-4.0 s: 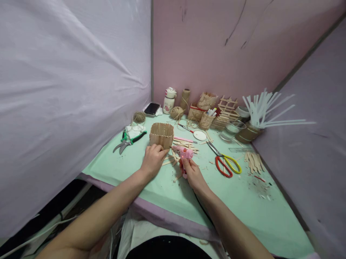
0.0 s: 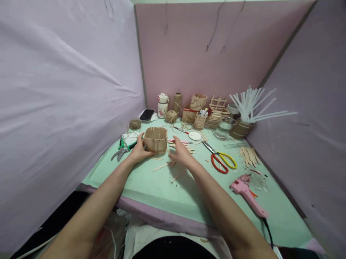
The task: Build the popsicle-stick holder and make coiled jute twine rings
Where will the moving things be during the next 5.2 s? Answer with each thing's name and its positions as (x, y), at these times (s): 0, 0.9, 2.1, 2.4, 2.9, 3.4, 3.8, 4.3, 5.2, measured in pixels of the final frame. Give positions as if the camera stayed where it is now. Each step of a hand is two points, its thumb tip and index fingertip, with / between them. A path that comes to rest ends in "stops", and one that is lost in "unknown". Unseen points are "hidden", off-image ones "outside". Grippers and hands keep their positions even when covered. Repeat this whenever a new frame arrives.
popsicle-stick holder with twine trim: (155, 140) (165, 143) (165, 143) (165, 143) (165, 143) (166, 143) (167, 143) (169, 140) (193, 127)
left hand: (156, 153)/(145, 132) (165, 152)/(169, 141) (165, 152)/(168, 141) (166, 152)/(168, 141) (166, 153)/(168, 141) (166, 152)/(167, 141) (165, 152)/(166, 139) (156, 140)/(163, 138) (174, 148)/(176, 143)
right hand: (171, 156)/(172, 137) (171, 153)/(173, 139) (172, 153)/(172, 143) (172, 153)/(173, 143) (171, 155)/(172, 143) (173, 153)/(175, 139) (174, 151)/(182, 135) (176, 148)/(185, 135) (197, 139)/(203, 133)

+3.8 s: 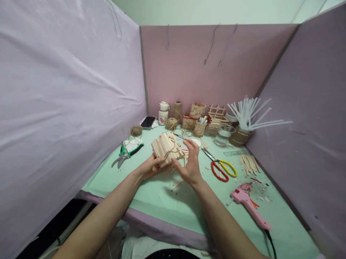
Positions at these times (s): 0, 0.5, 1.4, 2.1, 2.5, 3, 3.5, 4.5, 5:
popsicle-stick holder with twine trim: (167, 150) (169, 147) (192, 134) (155, 143) (160, 146) (161, 146) (160, 144) (179, 143) (180, 143)
left hand: (165, 158)/(166, 146) (157, 147)/(164, 144) (174, 154)/(176, 150) (153, 144)/(154, 136) (160, 153)/(157, 136) (156, 154)/(147, 136) (159, 147)/(157, 137) (172, 159)/(174, 152) (169, 153)/(168, 150)
right hand: (174, 158)/(182, 142) (176, 155)/(185, 142) (196, 146)/(203, 141) (163, 155)/(174, 142) (176, 160)/(177, 155) (175, 158)/(177, 150) (166, 157)/(172, 136) (180, 151)/(190, 147) (180, 151)/(191, 147)

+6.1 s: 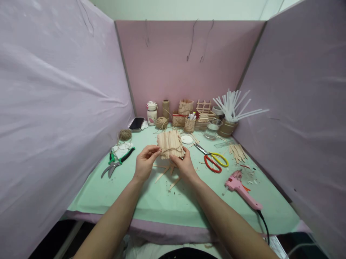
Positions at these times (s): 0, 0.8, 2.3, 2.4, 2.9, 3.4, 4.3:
left hand: (160, 152)/(159, 148) (161, 153)/(160, 151) (159, 151)/(158, 148) (157, 150)/(158, 147) (162, 147)/(162, 141) (160, 144)/(160, 146) (164, 141)/(160, 136)

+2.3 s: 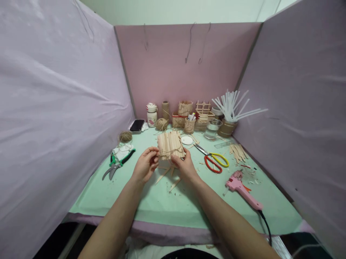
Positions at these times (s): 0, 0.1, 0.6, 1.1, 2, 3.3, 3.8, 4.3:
popsicle-stick holder with twine trim: (171, 145) (171, 145) (172, 145) (172, 145) (171, 144) (177, 141) (174, 143) (174, 143)
left hand: (159, 152)/(158, 150) (158, 152)/(158, 149) (162, 149)/(162, 142) (160, 145)/(161, 147) (163, 143)/(160, 138) (167, 155)/(164, 156) (160, 150)/(160, 147) (160, 150)/(160, 144)
right hand: (173, 154)/(181, 146) (173, 154)/(181, 146) (173, 154)/(181, 146) (173, 154)/(181, 145) (174, 153)/(182, 145) (179, 151)/(187, 144) (176, 152)/(184, 144) (176, 152)/(184, 145)

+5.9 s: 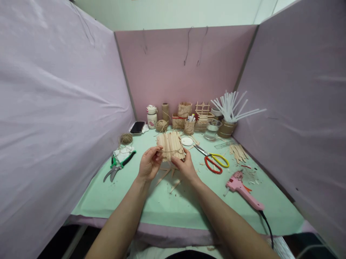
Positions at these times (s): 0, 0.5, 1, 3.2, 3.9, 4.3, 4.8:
popsicle-stick holder with twine trim: (171, 146) (172, 146) (171, 146) hidden (175, 155) stops
pink hot glue gun: (242, 190) (242, 190) (242, 190) (209, 180) (202, 175) stops
right hand: (173, 155)/(181, 146) (174, 155)/(182, 146) (173, 155)/(181, 147) (208, 186)/(201, 185) (203, 184)/(195, 175) (204, 184)/(196, 176) (203, 184)/(196, 181)

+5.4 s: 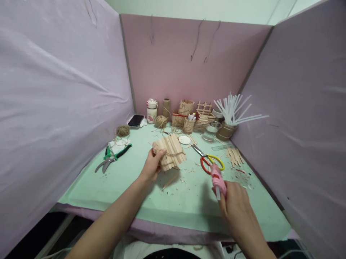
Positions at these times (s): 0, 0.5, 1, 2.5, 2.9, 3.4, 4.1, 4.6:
popsicle-stick holder with twine trim: (169, 153) (172, 154) (172, 155) (174, 156) (174, 156) (174, 156) (175, 154) (180, 150)
pink hot glue gun: (217, 181) (234, 194) (237, 200) stops
left hand: (167, 149)/(162, 146) (167, 149)/(167, 147) (170, 152)/(169, 148) (175, 157)/(169, 148) (174, 158)/(169, 148) (174, 158)/(168, 149) (168, 158)/(170, 146) (167, 152)/(160, 143)
right hand: (217, 189)/(220, 193) (227, 193)/(235, 187) (181, 170)/(177, 159) (180, 172)/(177, 162) (180, 172)/(177, 162) (179, 172)/(177, 163) (186, 163)/(192, 149) (178, 158)/(197, 145)

